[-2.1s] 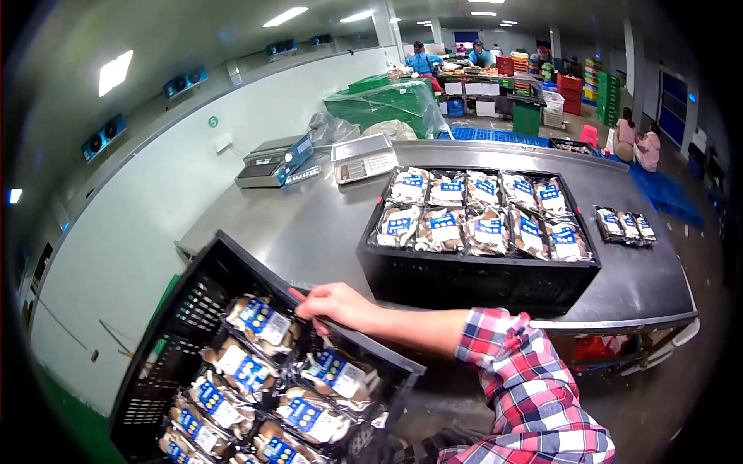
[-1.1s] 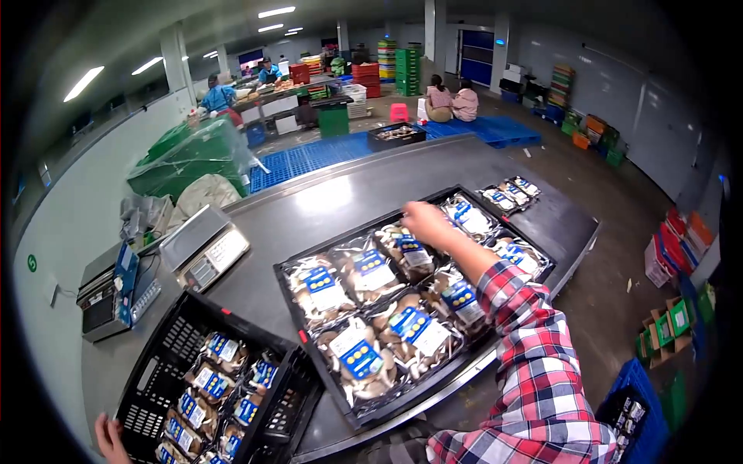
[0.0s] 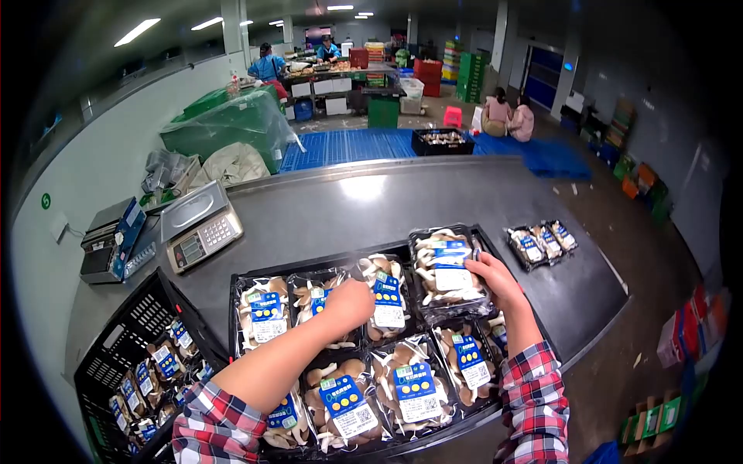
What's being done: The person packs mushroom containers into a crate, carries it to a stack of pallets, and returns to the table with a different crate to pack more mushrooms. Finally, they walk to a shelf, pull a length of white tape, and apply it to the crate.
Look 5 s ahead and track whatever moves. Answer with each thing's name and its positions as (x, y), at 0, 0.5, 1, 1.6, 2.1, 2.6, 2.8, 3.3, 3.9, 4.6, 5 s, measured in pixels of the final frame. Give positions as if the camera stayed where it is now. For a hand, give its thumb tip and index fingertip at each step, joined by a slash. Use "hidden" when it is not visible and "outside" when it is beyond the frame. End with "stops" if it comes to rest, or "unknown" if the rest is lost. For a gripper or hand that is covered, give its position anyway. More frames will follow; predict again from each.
mushroom pack with blue label: (385, 296) (134, 309) (110, 400) stops
mushroom pack with blue label: (448, 270) (390, 237) (131, 368) (114, 377) stops
mushroom pack with blue label: (264, 311) (264, 311) (264, 311) (264, 311) (263, 303) (277, 305) (281, 302) (133, 332) (138, 362) (131, 360) (131, 360)
mushroom pack with blue label: (318, 302) (318, 302) (318, 302) (318, 302) (319, 297) (327, 297) (316, 283) (139, 281) (141, 340) (157, 345) (153, 346)
mushroom pack with blue label: (489, 254) (489, 254) (489, 254) (489, 254) (489, 254) (489, 254) (489, 254) (489, 254) (489, 254) (478, 247) (217, 273)
left hand: (373, 295)/(363, 300) (89, 313)/(93, 322) (99, 399)/(99, 403) (103, 345)/(103, 343) (246, 298)/(234, 291) (258, 282)/(252, 267) (260, 295)/(256, 287) (117, 327)/(116, 326) (128, 364)/(126, 361) (167, 378)/(165, 360) (166, 377)/(164, 357)
right hand: (469, 261)/(467, 263) (407, 244)/(381, 243) (127, 362)/(138, 361) (125, 290)/(132, 285) (338, 298)/(359, 304) (352, 298)/(359, 305) (347, 284)/(354, 291) (156, 278)/(167, 283) (146, 306)/(155, 303) (454, 261)/(460, 261) (150, 262)/(157, 266)

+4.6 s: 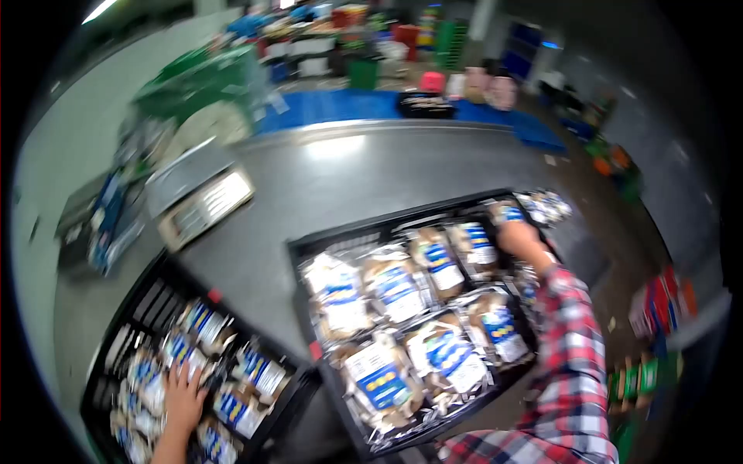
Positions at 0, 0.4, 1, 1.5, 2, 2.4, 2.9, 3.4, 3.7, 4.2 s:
mushroom pack with blue label: (509, 219) (294, 275) (195, 319) (203, 320) (203, 320) (203, 320) (203, 320) hidden hidden hidden
mushroom pack with blue label: (378, 383) (378, 383) (378, 383) (378, 383) (384, 391) (130, 429) (207, 441) hidden hidden hidden
mushroom pack with blue label: (447, 357) (447, 357) (447, 357) (447, 357) (460, 370) (151, 445) (233, 404) hidden hidden hidden
mushroom pack with blue label: hidden hidden hidden hidden hidden hidden hidden (458, 271) (498, 247) (407, 329)
mushroom pack with blue label: (548, 286) (548, 286) (548, 286) (548, 286) (548, 286) (548, 286) (548, 286) (548, 286) (543, 293) (542, 215)
left hand: (205, 393)/(197, 372) (206, 394)/(196, 369) (201, 399)/(187, 375) (329, 368)/(325, 353) (387, 350)/(381, 338) (91, 376)/(90, 368) (185, 416)/(177, 414) (317, 361)/(316, 353) (524, 271)/(500, 276) (365, 262)/(343, 259)
right hand: (504, 234)/(506, 233) (267, 285)/(268, 286) (191, 373)/(199, 360) (452, 310)/(454, 295) (461, 304)/(486, 303) (102, 288)/(158, 258) (197, 379)/(204, 370) (461, 257)/(457, 250) (548, 265)/(546, 258) (600, 183)/(594, 173)

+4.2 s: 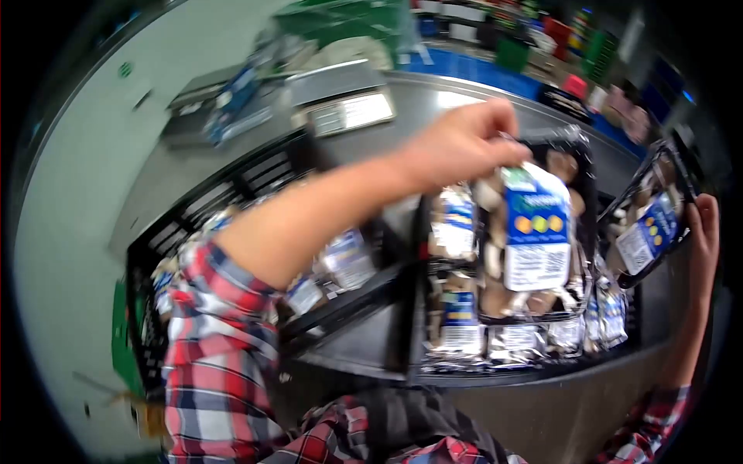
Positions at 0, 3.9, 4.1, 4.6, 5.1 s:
black plastic crate: (522, 290) outside outside outside outside
left hand: (526, 152)/(507, 147) (664, 412)/(667, 404) unknown

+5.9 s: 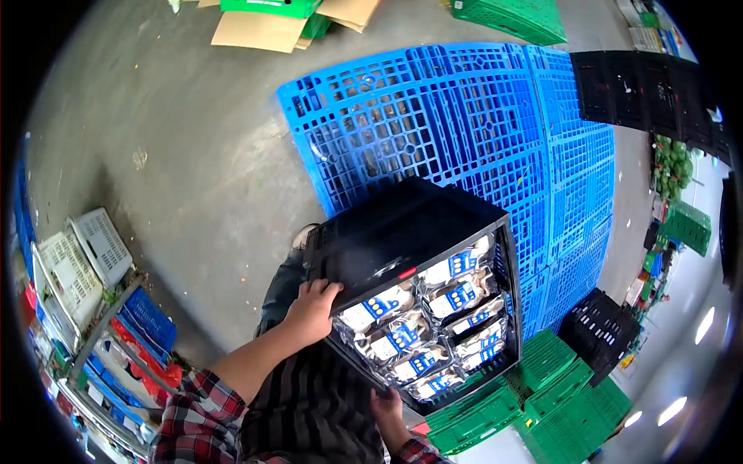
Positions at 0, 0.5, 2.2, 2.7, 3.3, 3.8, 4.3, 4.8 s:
black plastic crate: (418, 302) (407, 304) (441, 204) stops
three mushroom packs: hidden hidden (119, 442) (119, 442) (119, 442) (117, 442) (142, 463) outside
left hand: (326, 316)/(338, 287) (322, 307)/(334, 285) (271, 449)/(273, 441) outside outside (139, 458)/(142, 457) outside outside
right hand: (391, 386)/(385, 384) (380, 386)/(374, 384) (358, 377)/(352, 375) (178, 400)/(180, 382) (98, 441)/(99, 435) (95, 428)/(94, 424) (121, 454)/(122, 450) outside

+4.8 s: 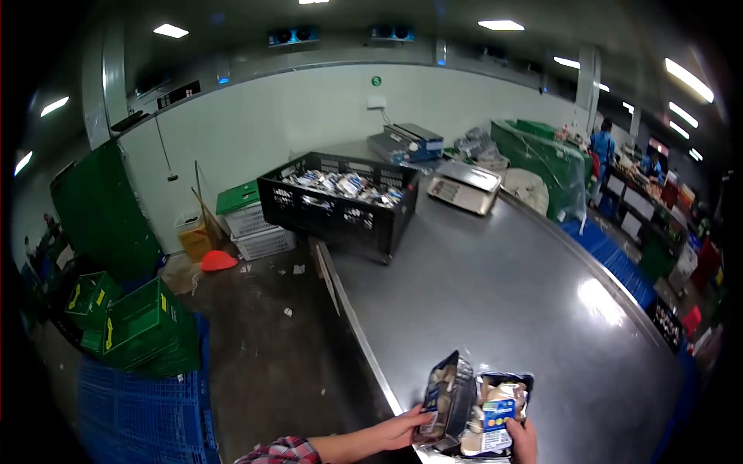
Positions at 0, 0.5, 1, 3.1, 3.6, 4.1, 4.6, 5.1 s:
black plastic crate: (340, 203) (340, 203) (340, 203) hidden hidden hidden (227, 300) (181, 377)
three mushroom packs: (476, 408) (303, 278) (336, 153) hidden hidden hidden hidden hidden
left hand: (432, 415)/(440, 407) (268, 291)/(280, 286) (311, 146)/(317, 150) unknown
right hand: (507, 425)/(506, 414) (325, 268)/(335, 268) (358, 157)/(361, 164) unknown

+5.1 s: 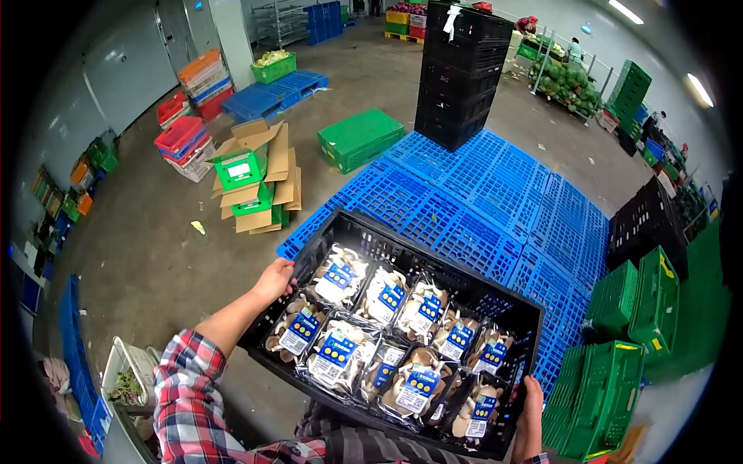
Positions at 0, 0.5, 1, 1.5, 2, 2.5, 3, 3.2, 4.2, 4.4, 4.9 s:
black plastic crate: (392, 336) (400, 288) (402, 292) (402, 297) (419, 298) stops
long white tape strip: hidden hidden hidden hidden outside outside outside outside (219, 450) (225, 459) (229, 449)
left hand: (290, 269)/(294, 267) (318, 218)/(320, 216) (290, 262)/(291, 257) (278, 286)/(273, 282) (264, 418)/(269, 416) outside (230, 438)/(249, 432) (228, 410)/(245, 406) (237, 447)/(241, 446) (254, 446)/(256, 444) (239, 430)/(242, 423)
right hand: (529, 379)/(525, 378) (500, 335)/(500, 341) (498, 336)/(500, 339) (500, 348)/(507, 338) (392, 273)/(401, 258) outside (195, 457)/(196, 456) outside outside outside outside

